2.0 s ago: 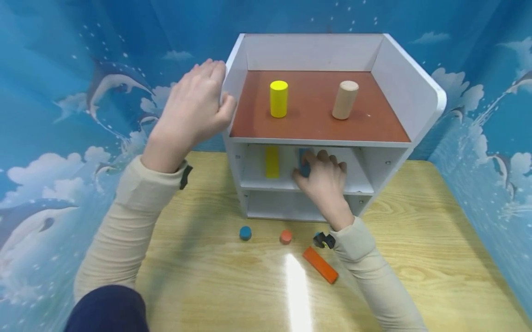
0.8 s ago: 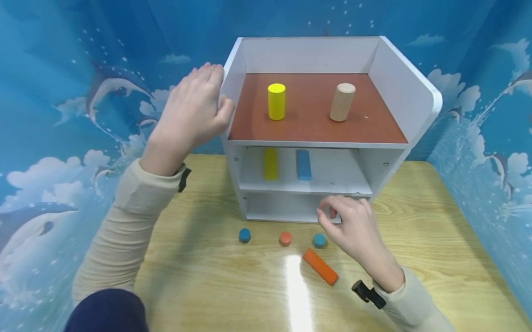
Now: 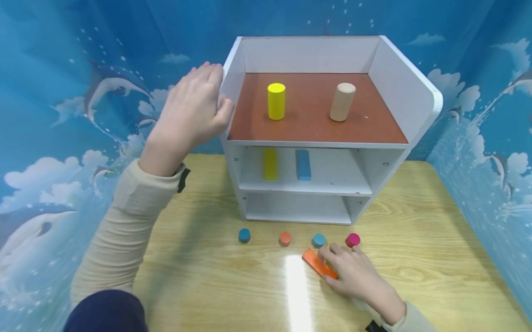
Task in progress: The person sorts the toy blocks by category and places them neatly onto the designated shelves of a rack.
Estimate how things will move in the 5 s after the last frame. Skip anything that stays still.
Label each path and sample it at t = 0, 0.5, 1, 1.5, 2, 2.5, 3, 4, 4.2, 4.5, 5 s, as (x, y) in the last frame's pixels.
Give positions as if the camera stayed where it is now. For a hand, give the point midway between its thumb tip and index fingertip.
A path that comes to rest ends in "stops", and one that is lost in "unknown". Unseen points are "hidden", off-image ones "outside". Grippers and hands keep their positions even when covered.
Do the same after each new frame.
orange rectangular block: (318, 266) (318, 267) (320, 265) (324, 255) (340, 222) (340, 180) (339, 164) stops
right hand: (321, 270) (323, 276) (323, 276) (328, 266) (341, 235) (339, 191) (338, 173) (338, 176) (335, 175) (326, 178) (294, 198)

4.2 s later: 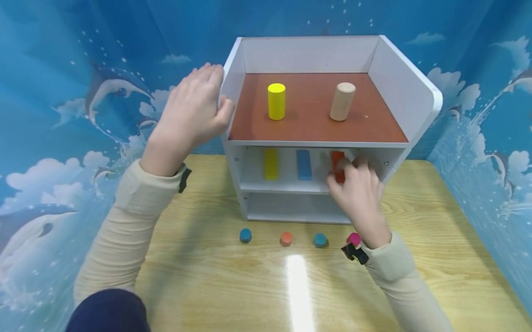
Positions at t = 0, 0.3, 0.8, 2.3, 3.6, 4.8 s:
short blue cylinder block: (245, 235) (245, 235) (245, 235) (245, 237) (259, 215) (265, 209)
right hand: (336, 174) (327, 178) (295, 198) (241, 240) (256, 215) (262, 211)

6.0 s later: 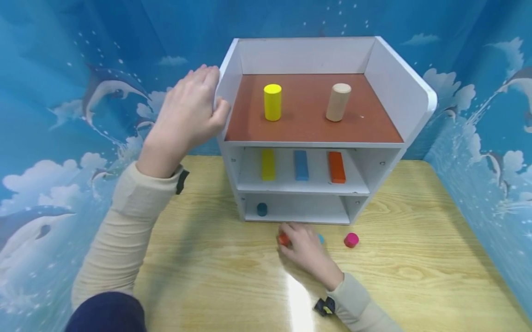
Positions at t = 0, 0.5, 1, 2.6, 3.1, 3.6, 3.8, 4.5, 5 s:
short orange cylinder block: (283, 240) (285, 238) (284, 217) (284, 210) stops
short teal cylinder block: (321, 240) (321, 240) (321, 240) (321, 240) (321, 240) (318, 241) (317, 241) (315, 220) (308, 210)
right hand: (279, 242) (281, 240) (281, 220) (288, 211) (307, 228) (315, 246) (316, 245) (313, 222) (306, 214)

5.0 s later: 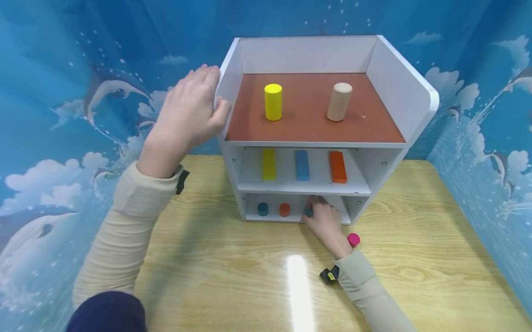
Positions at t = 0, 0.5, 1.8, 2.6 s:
short magenta cylinder block: (353, 240) (353, 240) (353, 240) (350, 228)
right hand: (307, 214) (306, 214) (350, 242) (347, 231)

